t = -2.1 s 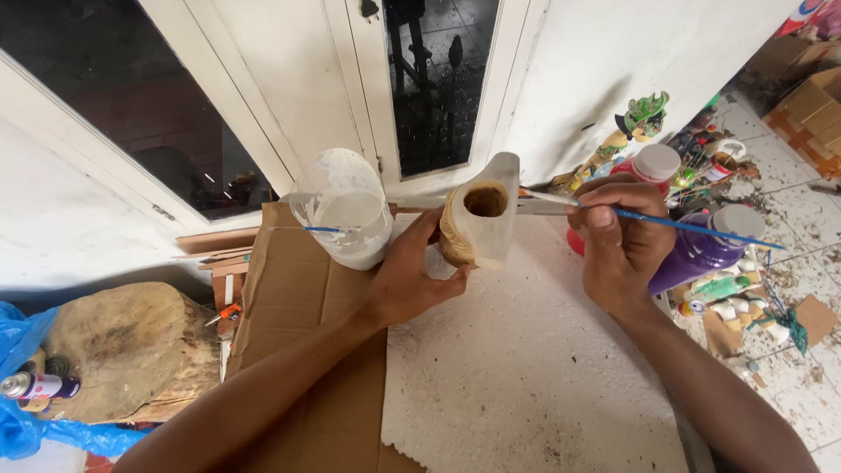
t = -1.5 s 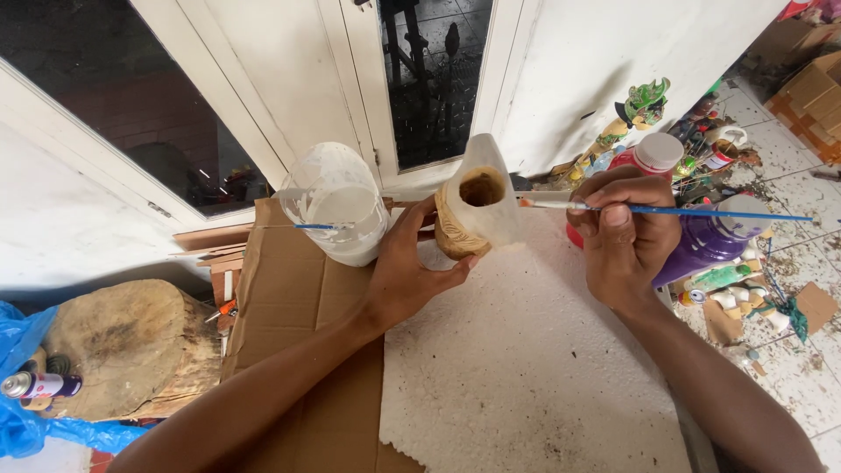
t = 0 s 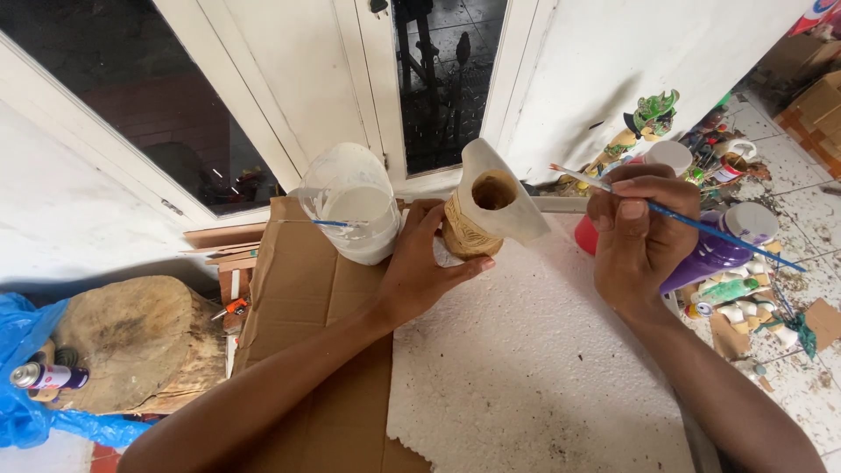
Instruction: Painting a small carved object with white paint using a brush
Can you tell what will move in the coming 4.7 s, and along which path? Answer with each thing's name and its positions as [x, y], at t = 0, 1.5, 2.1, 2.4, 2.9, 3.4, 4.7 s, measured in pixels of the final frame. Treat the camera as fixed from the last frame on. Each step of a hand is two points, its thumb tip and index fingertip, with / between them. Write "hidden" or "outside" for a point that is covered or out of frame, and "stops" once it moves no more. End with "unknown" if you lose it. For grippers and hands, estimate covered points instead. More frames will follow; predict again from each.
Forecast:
carved wooden torso figure with white top: [486, 210] [483, 204] [463, 237] [468, 242] [465, 243] [464, 243] [475, 199]
long blue paintbrush with white ferrule: [677, 217] [677, 237] [510, 198] [345, 160] [329, 164] [326, 161] [604, 230]
left hand: [489, 262]/[465, 204] [483, 260]/[464, 211] [472, 271]/[455, 235] [469, 268]/[459, 224] [473, 266]/[458, 221] [472, 267]/[458, 223] [476, 251]/[471, 209]
right hand: [634, 196]/[623, 196] [664, 228]/[640, 211] [431, 195]/[433, 192] [355, 174]/[362, 189] [360, 162]/[376, 177] [360, 163]/[376, 178] [566, 217]/[589, 214]

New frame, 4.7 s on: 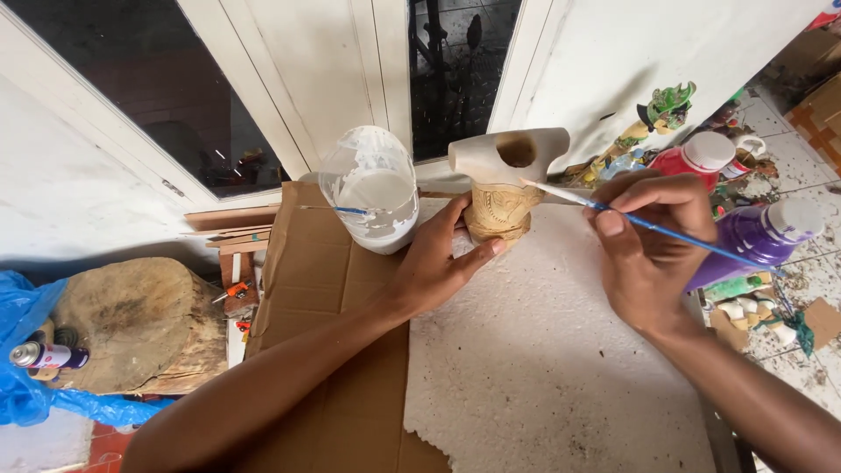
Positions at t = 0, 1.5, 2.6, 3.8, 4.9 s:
long blue paintbrush with white ferrule: [647, 225] [638, 243] [641, 249] [634, 245] [634, 240]
left hand: [504, 243]/[496, 198] [502, 242]/[483, 187] [503, 243]/[481, 188] [500, 251]/[485, 192] [498, 249]/[486, 194]
right hand: [605, 210]/[629, 207] [585, 213]/[596, 218] [573, 220]/[584, 226] [582, 213]/[590, 221] [579, 205]/[588, 211]

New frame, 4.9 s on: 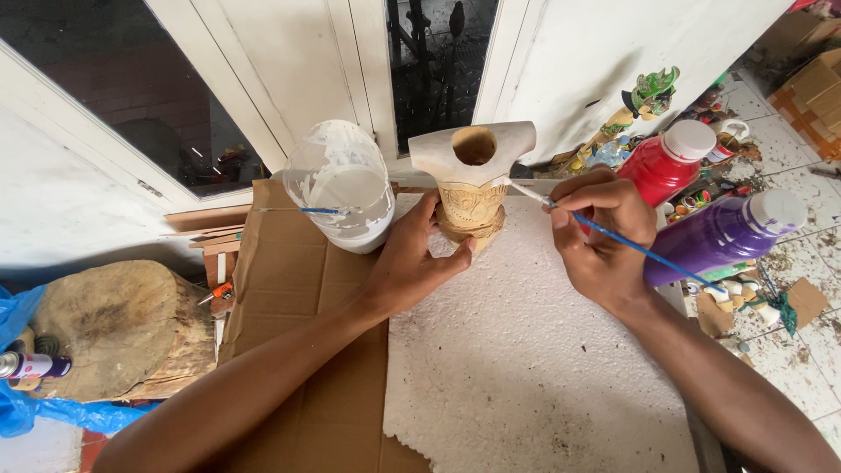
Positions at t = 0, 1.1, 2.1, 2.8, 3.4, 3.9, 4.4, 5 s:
carved wooden torso figure with white top: [472, 185] [469, 183] [477, 184] [480, 183] [480, 185] [467, 216] [466, 219] [472, 209]
long blue paintbrush with white ferrule: [612, 235] [610, 223] [627, 241] [623, 250] [637, 265] [348, 145] [310, 143] [387, 71]
right hand: [556, 200]/[565, 207] [553, 192]/[563, 193] [564, 201]/[577, 207] [559, 217]/[571, 219] [573, 235]/[597, 235] [353, 149]/[364, 164] [378, 138]/[376, 158] [360, 85]/[340, 103]

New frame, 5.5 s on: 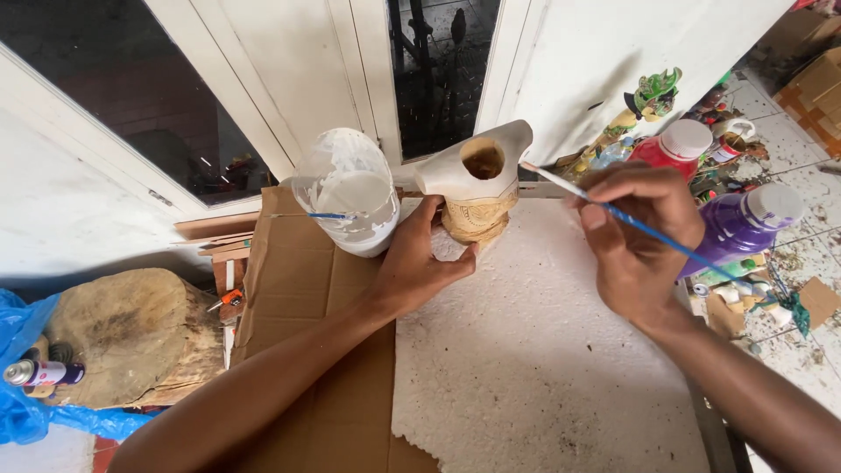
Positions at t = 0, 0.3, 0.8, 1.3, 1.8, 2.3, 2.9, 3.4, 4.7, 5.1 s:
long blue paintbrush with white ferrule: [633, 223] [617, 256] [607, 245] [617, 248] [614, 244] [613, 256] [599, 265] [609, 260] [625, 268] [593, 272]
left hand: [477, 250]/[462, 212] [477, 255]/[463, 199] [477, 253]/[463, 199] [476, 256]/[464, 198] [478, 256]/[465, 196] [476, 254]/[463, 194] stops
right hand: [588, 198]/[603, 195] [557, 225]/[571, 230] [553, 213]/[565, 218] [561, 213]/[573, 218] [554, 208]/[566, 213] [552, 221]/[566, 226] [536, 232]/[547, 238] [547, 223]/[556, 228] [560, 235]/[572, 233] [533, 246]/[542, 250]

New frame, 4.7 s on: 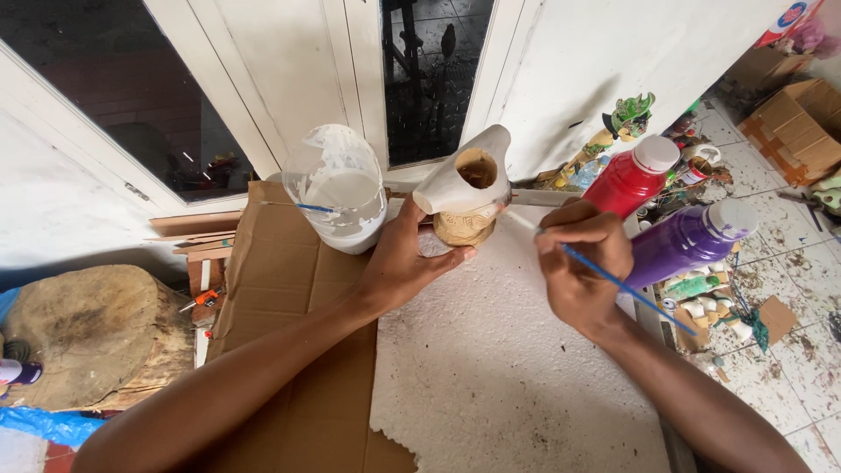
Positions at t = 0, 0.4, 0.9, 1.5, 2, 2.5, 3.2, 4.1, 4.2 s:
long blue paintbrush with white ferrule: [597, 269] [568, 273] [581, 270] [572, 269] [578, 269] [584, 273] [579, 267] [572, 270] [589, 266]
right hand: [539, 237]/[549, 236] [513, 246]/[521, 250] [523, 239]/[536, 245] [519, 235]/[525, 243] [525, 235]/[534, 243] [524, 237]/[535, 243] [521, 234]/[531, 241] [518, 241]/[529, 246] [531, 231]/[544, 236]

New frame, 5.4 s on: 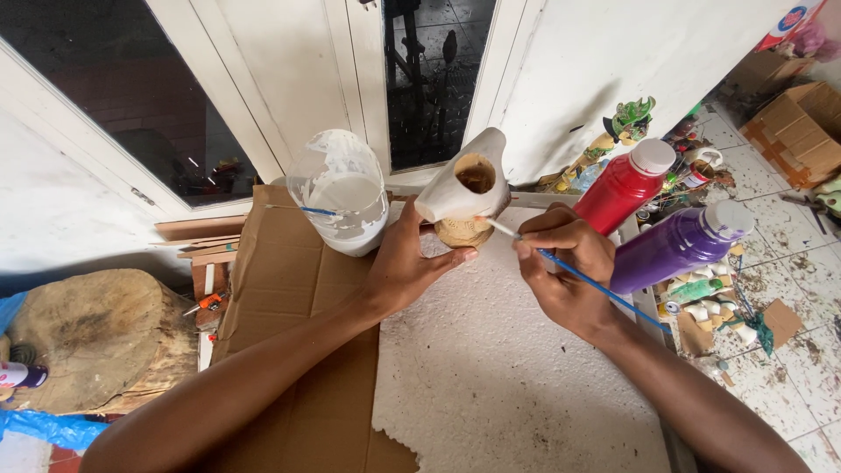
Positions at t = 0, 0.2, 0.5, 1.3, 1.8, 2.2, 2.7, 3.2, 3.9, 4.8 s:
long blue paintbrush with white ferrule: [572, 271] [582, 273] [591, 263] [593, 258] [583, 267] [583, 269] [583, 273] [593, 275] [578, 279] [607, 275]
left hand: [472, 254]/[442, 195] [472, 254]/[442, 195] [473, 254]/[444, 195] [464, 256]/[442, 193] [464, 256]/[443, 194] [467, 255]/[445, 196] [466, 255]/[445, 197] [467, 257]/[444, 194] [464, 256]/[451, 195] [460, 264]/[457, 215]
right hand: [519, 239]/[528, 246] [530, 242]/[537, 261] [539, 223]/[547, 230] [540, 220]/[547, 225] [522, 234]/[535, 238] [521, 240]/[530, 243] [516, 244]/[527, 250] [535, 239]/[544, 248] [519, 248]/[529, 255] [563, 230]/[578, 242]

